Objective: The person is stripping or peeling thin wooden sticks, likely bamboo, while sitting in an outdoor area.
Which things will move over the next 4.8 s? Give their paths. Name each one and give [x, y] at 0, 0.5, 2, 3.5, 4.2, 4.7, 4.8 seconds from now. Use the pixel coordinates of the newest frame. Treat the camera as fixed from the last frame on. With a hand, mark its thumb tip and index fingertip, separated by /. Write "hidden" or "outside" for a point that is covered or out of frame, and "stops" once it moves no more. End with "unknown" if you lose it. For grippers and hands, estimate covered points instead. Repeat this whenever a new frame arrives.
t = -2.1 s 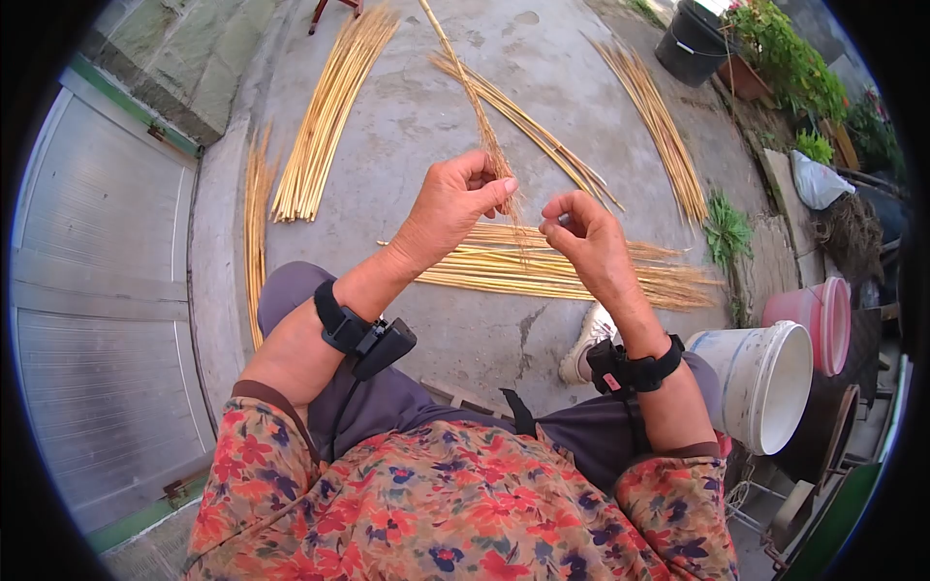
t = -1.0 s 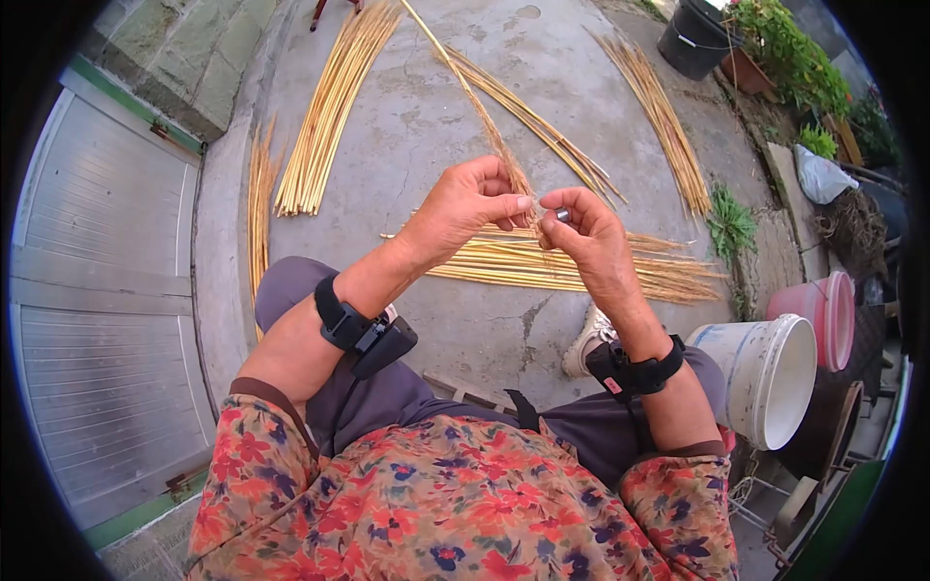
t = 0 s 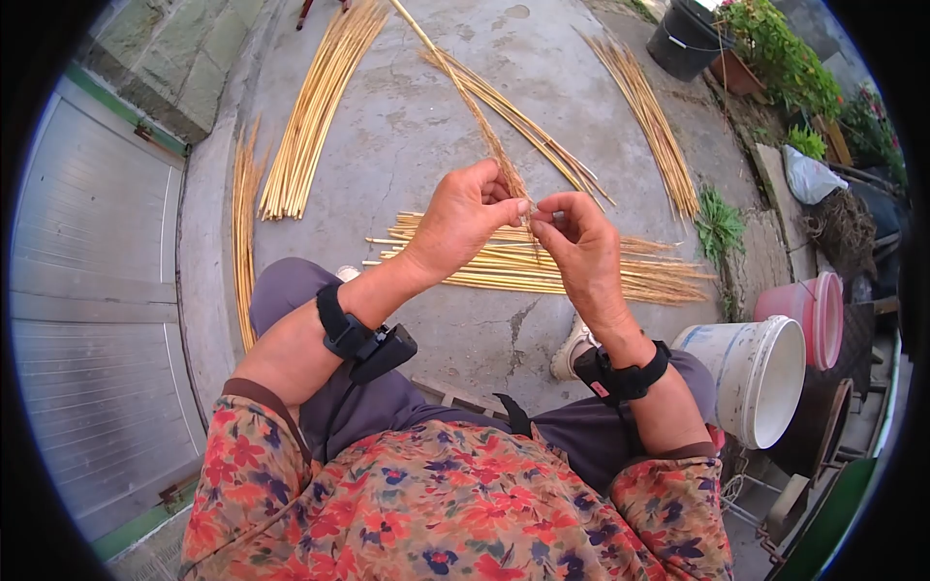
long straw stalk with feathery seed head: [456, 81] [457, 81] [637, 149] [648, 156] [650, 160] [654, 169] [657, 170]
left hand: [526, 206]/[520, 198] [522, 209]/[513, 200] [514, 222]/[521, 226] [521, 233]/[518, 224] [517, 228]/[516, 220] [504, 217]/[499, 212] [495, 205]/[489, 202]
right hand: [537, 222]/[546, 208] [530, 219]/[536, 205] [582, 182]/[580, 193] [583, 186]/[577, 198] [580, 183]/[574, 195] [571, 185]/[564, 189] [587, 179]/[579, 181]

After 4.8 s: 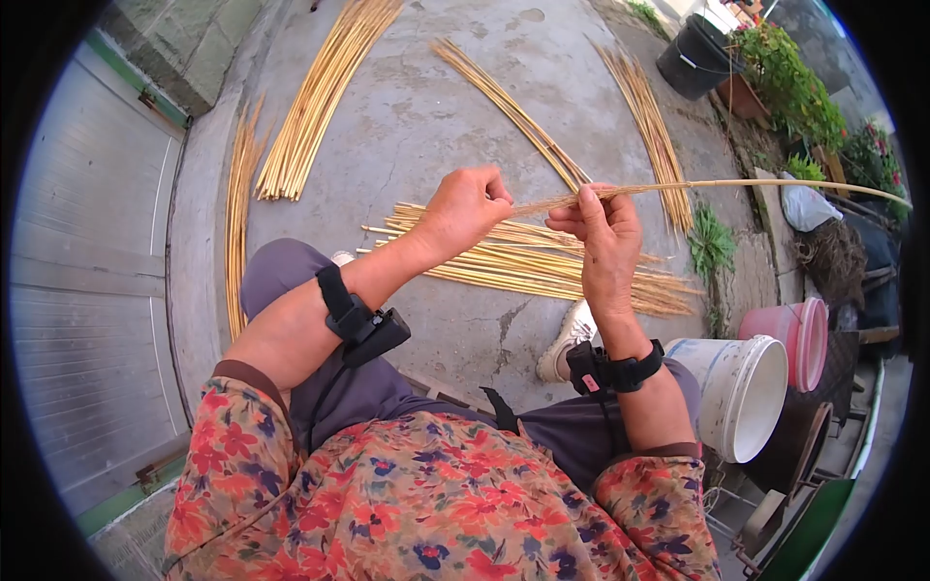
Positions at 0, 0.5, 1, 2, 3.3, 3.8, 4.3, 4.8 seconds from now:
long straw stalk with feathery seed head: [666, 186] [667, 180] [657, 176] [656, 180] [658, 200] [661, 198] [665, 189] [688, 207]
left hand: [504, 202]/[498, 199] [523, 219]/[533, 229] [519, 236]/[524, 225] [516, 233]/[523, 223] [517, 227]/[521, 211] [514, 219]/[519, 208] [509, 225]/[510, 217] [477, 182]/[465, 181]
right hand: [599, 187]/[590, 188] [613, 205]/[602, 192] [595, 203]/[585, 191] [565, 211]/[568, 199] [568, 209]/[568, 199] unknown

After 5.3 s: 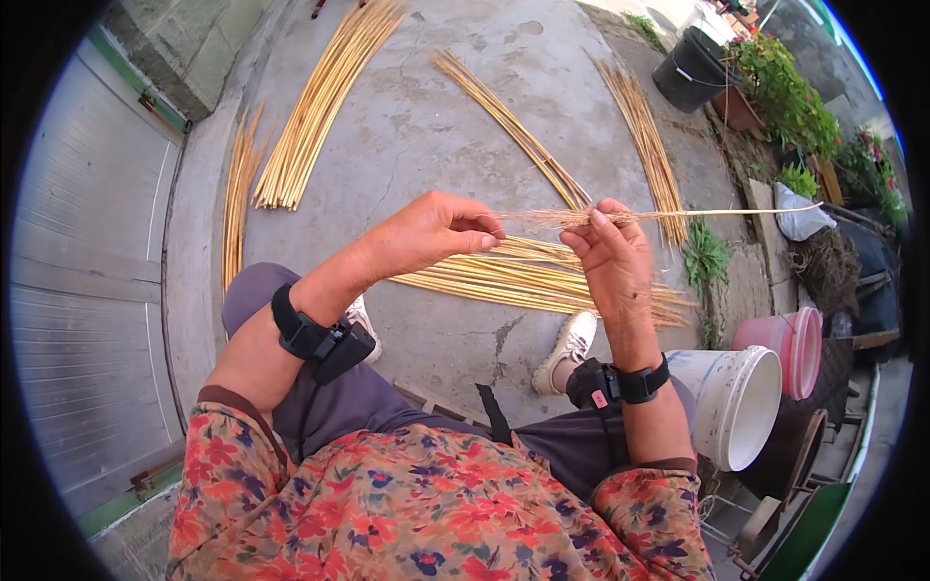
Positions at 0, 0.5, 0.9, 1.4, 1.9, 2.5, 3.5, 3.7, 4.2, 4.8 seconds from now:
long straw stalk with feathery seed head: [674, 214] [675, 218] [670, 215] [671, 212] [683, 212] [674, 212] [667, 214] [668, 213] [693, 218] [635, 197]
left hand: [491, 243]/[500, 233] [488, 202]/[495, 187] [504, 225]/[508, 211] [499, 225]/[501, 216] [456, 183]/[447, 185] [513, 225]/[523, 220] [507, 223]/[516, 222] [505, 225]/[511, 226] [438, 263]/[433, 261] [514, 237]/[517, 247]
right hand: [601, 215]/[599, 202] [586, 217]/[587, 206] [578, 216]/[578, 206] [570, 219]/[571, 210] [591, 215]/[590, 206] [599, 211]/[598, 199] unknown

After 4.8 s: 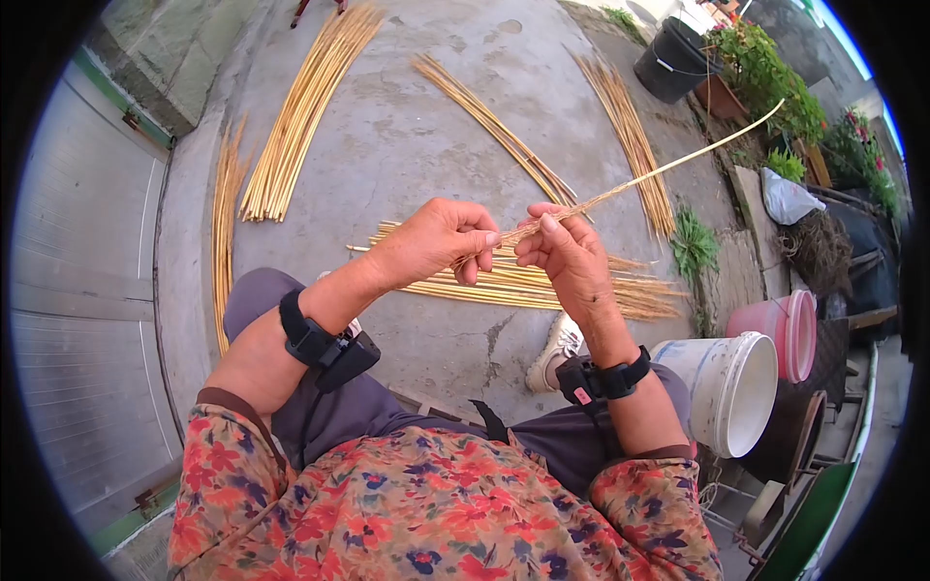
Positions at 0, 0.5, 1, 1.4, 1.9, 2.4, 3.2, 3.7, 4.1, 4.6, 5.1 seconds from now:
long straw stalk with feathery seed head: [615, 190] [614, 198] [600, 195] [594, 195] [593, 194] [593, 193] [597, 194] [591, 193] [586, 197] [588, 197] [587, 188]
left hand: [494, 238]/[498, 247] [465, 232]/[467, 233] [481, 245]/[484, 234] [469, 227]/[478, 227] [478, 238]/[490, 217] [477, 239]/[487, 223] [483, 245]/[485, 237] [475, 236]/[480, 243] [480, 245]/[483, 246] [488, 245]/[491, 241] [485, 238]/[495, 236]
right hand: [553, 213]/[535, 206] [601, 199]/[593, 193] [570, 199]/[564, 196] [575, 201]/[564, 197] [566, 201]/[558, 197] [561, 202]/[555, 199] [581, 194]/[573, 195] [573, 191]/[564, 199] [566, 195]/[558, 202] [557, 199]/[551, 208] [554, 204]/[539, 198]

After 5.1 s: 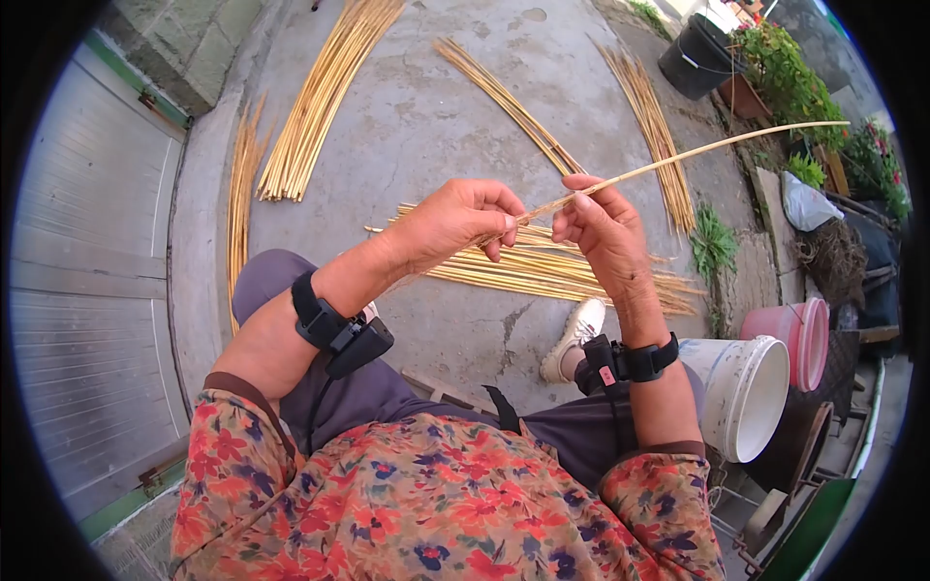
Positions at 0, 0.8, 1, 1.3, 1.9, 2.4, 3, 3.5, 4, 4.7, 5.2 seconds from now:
long straw stalk with feathery seed head: [618, 179] [616, 176] [617, 176] [608, 178] [628, 176] [587, 163] [479, 158] [474, 97] [536, 110] [523, 105] [548, 124]
left hand: [512, 222]/[522, 222] [518, 225]/[522, 225] [518, 225]/[518, 232] [502, 218]/[501, 220] [493, 213]/[489, 216] [453, 184]/[461, 178] [370, 131]/[380, 128] [358, 127]/[357, 86] [431, 234]/[445, 215] [445, 236]/[448, 221] [428, 193]/[433, 178]
right hand: [584, 193]/[569, 186] [569, 193]/[560, 198] [567, 195]/[558, 200] [560, 195]/[551, 206] [568, 195]/[559, 205] [615, 206]/[616, 202] [623, 248]/[626, 233] [629, 209]/[628, 208] [582, 178]/[584, 180] [582, 188]/[583, 186] [554, 226]/[552, 223]

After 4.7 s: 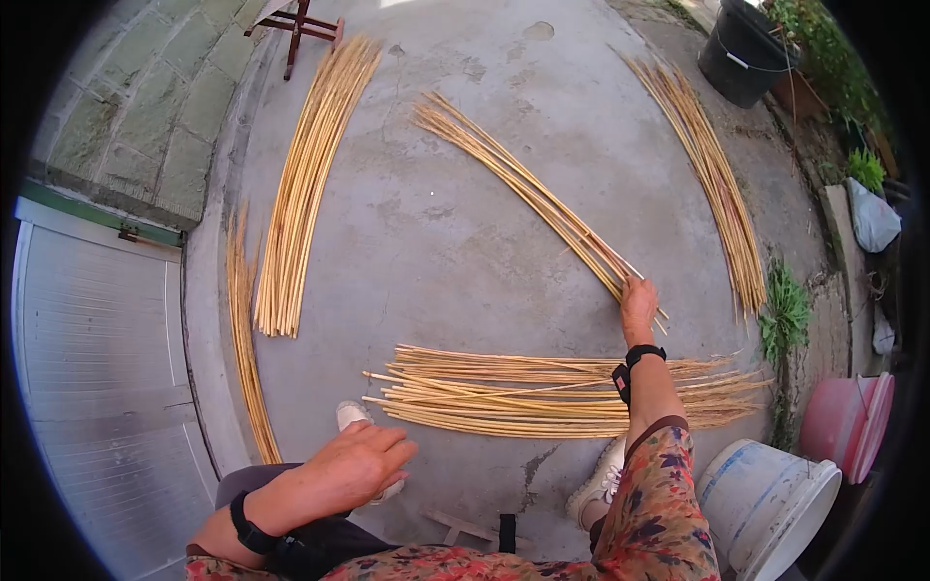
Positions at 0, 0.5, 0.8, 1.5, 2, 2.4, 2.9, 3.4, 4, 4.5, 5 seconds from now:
long straw stalk with feathery seed head: [538, 186] [571, 217] stops
thin straw stalk: hidden hidden hidden [547, 337] [558, 354] hidden hidden hidden hidden [529, 343] [529, 343]
bunch of straw stalks: [552, 367] [552, 367] [552, 367] [552, 367] [552, 367] [570, 369] [568, 371] [574, 368] [570, 367] [569, 387] [543, 383]
left hand: [405, 475]/[409, 453] [368, 444]/[373, 423] [337, 408]/[337, 390] [331, 416]/[332, 397] [359, 446]/[357, 420] [371, 447]/[375, 422] [377, 449]/[387, 425] [387, 462]/[403, 440] [401, 473]/[415, 449] stops
right hand: [626, 289]/[628, 284] [588, 353]/[586, 348] [574, 365]/[574, 361] [564, 366]/[561, 362] [578, 392]/[574, 387] [570, 380]/[567, 374] [563, 377]/[560, 367] [566, 375]/[564, 371] [573, 369]/[571, 364] [568, 383]/[565, 377] [568, 378]/[564, 373]

